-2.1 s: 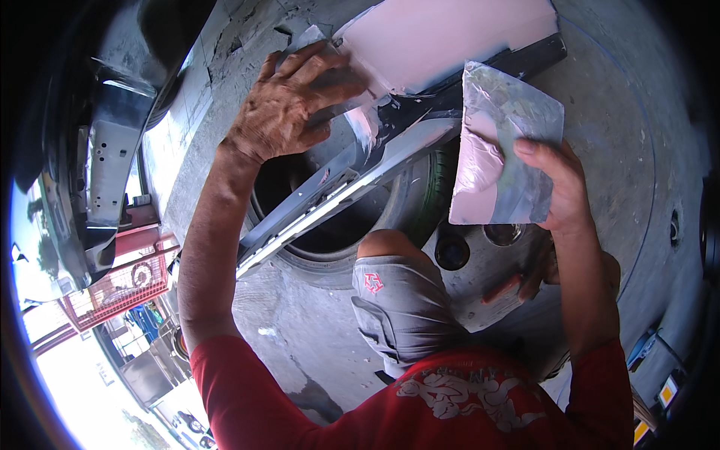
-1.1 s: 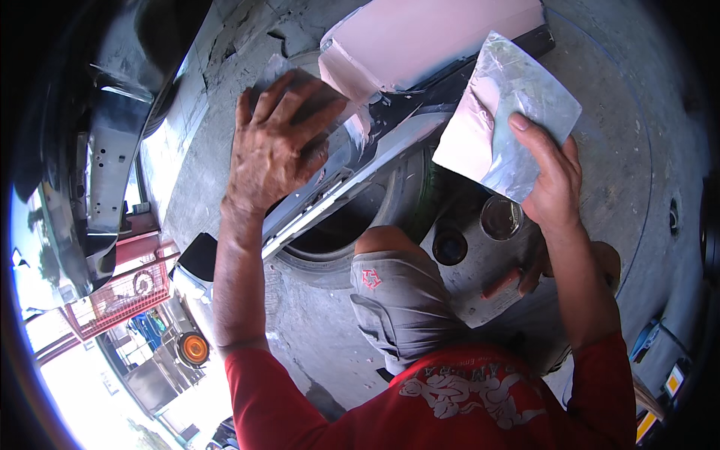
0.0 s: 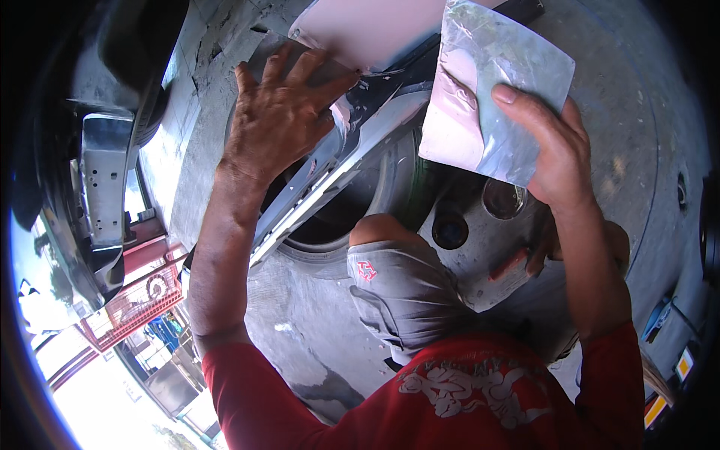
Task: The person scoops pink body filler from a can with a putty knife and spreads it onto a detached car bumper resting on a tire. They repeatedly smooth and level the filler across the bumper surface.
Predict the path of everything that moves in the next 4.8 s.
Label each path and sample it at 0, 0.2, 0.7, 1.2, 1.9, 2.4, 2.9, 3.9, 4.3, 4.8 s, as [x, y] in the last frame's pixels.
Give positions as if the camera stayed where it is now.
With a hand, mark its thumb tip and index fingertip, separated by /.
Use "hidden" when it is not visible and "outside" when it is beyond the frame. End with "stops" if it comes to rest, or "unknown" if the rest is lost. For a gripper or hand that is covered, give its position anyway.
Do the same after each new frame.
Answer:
small flat metal spreader: [298, 77] [301, 89] [303, 107] [292, 95] [298, 117] [397, 201] [302, 85] [278, 116] [317, 145] [296, 62]
metal mixing sheet with pink filler: [494, 92] [498, 97] [503, 99] [506, 104] [506, 104] [444, 146] [514, 103] [493, 107] [496, 133] [496, 107]
left hand: [320, 112]/[352, 81] [318, 129]/[352, 98] [323, 147]/[356, 119] [310, 137]/[344, 99] [316, 154]/[350, 123] [400, 275]/[429, 232] [320, 132]/[354, 97] [299, 150]/[322, 115] [340, 192]/[362, 155] [298, 110]/[328, 66]
right hand: [497, 118]/[495, 90] [500, 114]/[497, 84] [504, 118]/[503, 85] [502, 129]/[497, 95] [522, 101]/[508, 77] [460, 145]/[428, 122] [541, 94]/[505, 63] [514, 105]/[485, 86] [524, 119]/[469, 89] [520, 108]/[487, 72]

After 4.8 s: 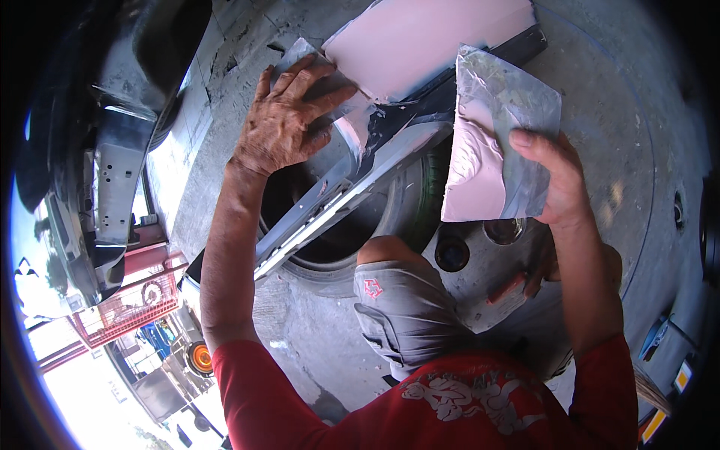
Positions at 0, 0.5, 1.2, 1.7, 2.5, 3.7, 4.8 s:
small flat metal spreader: [318, 85] [297, 144] [308, 99] [342, 159] [397, 200] [322, 99] [358, 196]
metal mixing sheet with pink filler: [499, 138] [482, 149] [500, 155] [487, 154] [477, 141] [509, 122] [481, 174]
left hand: [317, 132]/[348, 93] [315, 176]/[313, 126] [312, 106]/[315, 84] [349, 179]/[351, 145] [405, 245]/[416, 200] [338, 139]/[370, 109] [365, 241]/[380, 198]
right hand: [520, 140]/[493, 107] [498, 145]/[471, 121] [524, 154]/[492, 123] [508, 149]/[477, 123] [487, 152]/[478, 129] [531, 120]/[515, 96] [506, 159]/[466, 137]

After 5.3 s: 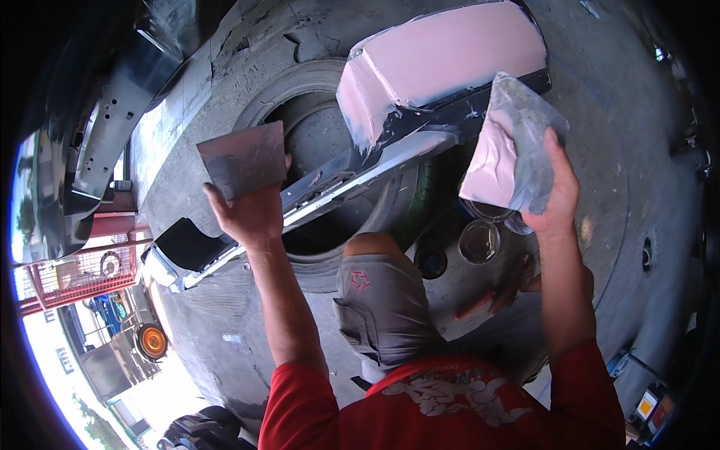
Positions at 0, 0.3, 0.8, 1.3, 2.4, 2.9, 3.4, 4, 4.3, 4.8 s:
small flat metal spreader: [244, 161] [347, 174] [430, 231] [424, 209] [371, 60] [366, 80] [370, 75] [394, 109] [419, 125] [443, 172]
metal mixing sheet with pink filler: [514, 148] [462, 188] [481, 163] [525, 140] [540, 96] [529, 83] [520, 74] [508, 73] [500, 87] [508, 144]
left hand: [208, 182]/[226, 140] [336, 204]/[350, 165] [425, 271]/[449, 239] [416, 232]/[444, 201] [364, 73]/[371, 54] [373, 97]/[380, 69] [369, 87]/[378, 57] [405, 121]/[422, 87] [420, 152]/[436, 108] [471, 241]/[449, 167]
right hand: [549, 135]/[523, 115] [480, 184]/[462, 171] [505, 157]/[483, 135] [540, 148]/[535, 122] [560, 90]/[546, 77] [548, 78]/[535, 65] [537, 68]/[524, 54] [526, 68]/[512, 55] [512, 82]/[496, 71] [534, 136]/[506, 122]

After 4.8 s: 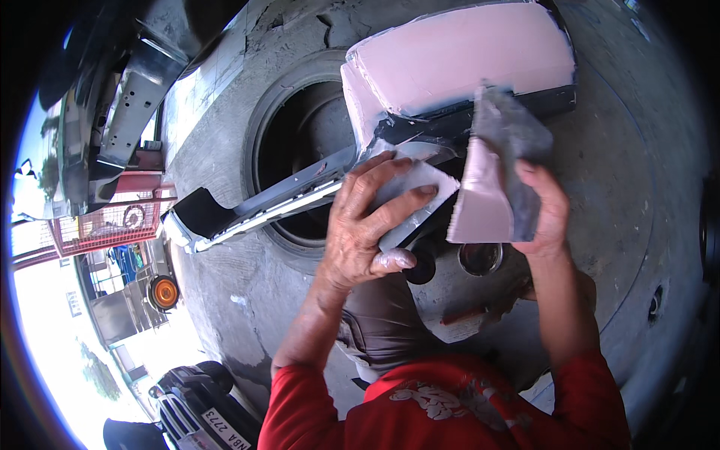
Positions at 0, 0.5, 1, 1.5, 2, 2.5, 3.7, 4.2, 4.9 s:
small flat metal spreader: [411, 197] [337, 119] [349, 91] [348, 91] [392, 264] [344, 103] [346, 148] [357, 106] [386, 249]
metal mixing sheet with pink filler: [499, 171] [621, 270] [598, 250] [596, 249] [485, 235] [527, 233] [496, 244] [499, 231] [472, 235]
left hand: [424, 273]/[422, 190] [332, 165]/[361, 123] [340, 135]/[358, 79] [334, 126]/[360, 80] [352, 304]/[404, 262] [345, 147]/[365, 103] [349, 195]/[369, 155] [360, 148]/[379, 113] [349, 285]/[395, 248]
right hand: [533, 167]/[503, 145] [640, 290]/[642, 265] [624, 268]/[624, 244] [622, 266]/[621, 241] [508, 243]/[498, 209] [556, 243]/[543, 205] [519, 248]/[501, 208] [523, 241]/[508, 202] [492, 239]/[482, 201]

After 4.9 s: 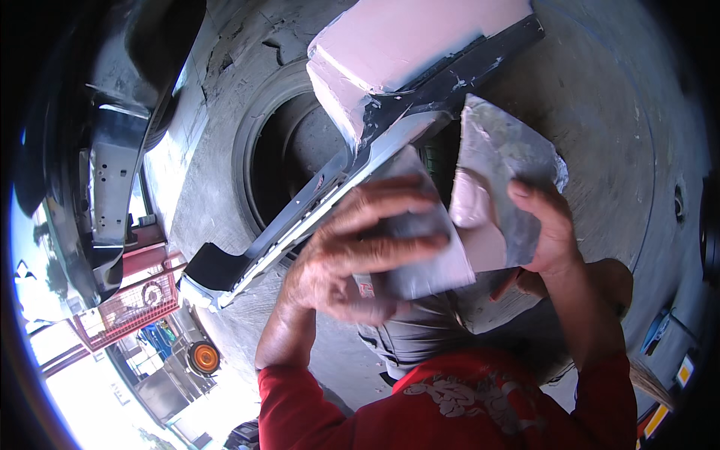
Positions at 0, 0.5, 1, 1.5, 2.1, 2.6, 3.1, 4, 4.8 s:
small flat metal spreader: [419, 231] [328, 98] [318, 111] [318, 108] [297, 123] [319, 151] [320, 91] [302, 83] [337, 207]
metal mixing sheet with pink filler: [501, 186] [536, 167] [539, 168] [540, 168] [530, 160] [526, 177] [523, 165] [526, 165] [487, 162]
left hand: [390, 284]/[429, 225] [346, 138]/[357, 101] [338, 152]/[355, 111] [336, 152]/[353, 109] [314, 159]/[325, 112] [356, 194]/[365, 149] [331, 137]/[364, 94] [296, 114]/[308, 65] [347, 278]/[339, 195]
right hand: [523, 182]/[497, 148] [565, 168]/[537, 134] [568, 170]/[537, 134] [568, 171]/[538, 135] [556, 160]/[531, 130] [552, 171]/[517, 136] [548, 165]/[519, 133] [551, 164]/[522, 129] [508, 155]/[491, 132]

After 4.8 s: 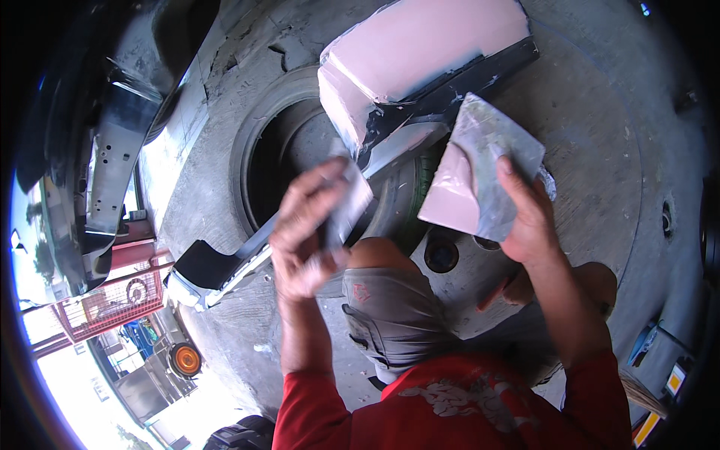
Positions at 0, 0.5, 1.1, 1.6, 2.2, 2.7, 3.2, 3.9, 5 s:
small flat metal spreader: [343, 200] [390, 211] [302, 135] [296, 108] [285, 95] [299, 124] [322, 148] [301, 138] [305, 118]
metal mixing sheet with pink filler: [480, 169] [499, 161] [532, 146] [534, 148] [531, 149] [528, 150] [528, 150] [501, 175] [508, 166]
left hand: [347, 268]/[346, 189] [391, 258]/[404, 204] [328, 143]/[316, 112] [321, 117]/[322, 84] [312, 102]/[315, 72] [337, 140]/[344, 105] [349, 178]/[364, 141] [334, 155]/[327, 118] [340, 137]/[349, 103]
right hand: [500, 163]/[485, 142] [501, 188]/[500, 155] [544, 158]/[541, 130] [547, 160]/[543, 132] [539, 169]/[542, 136] [535, 169]/[538, 136] [538, 168]/[539, 138] [526, 170]/[500, 146] [532, 162]/[514, 136]

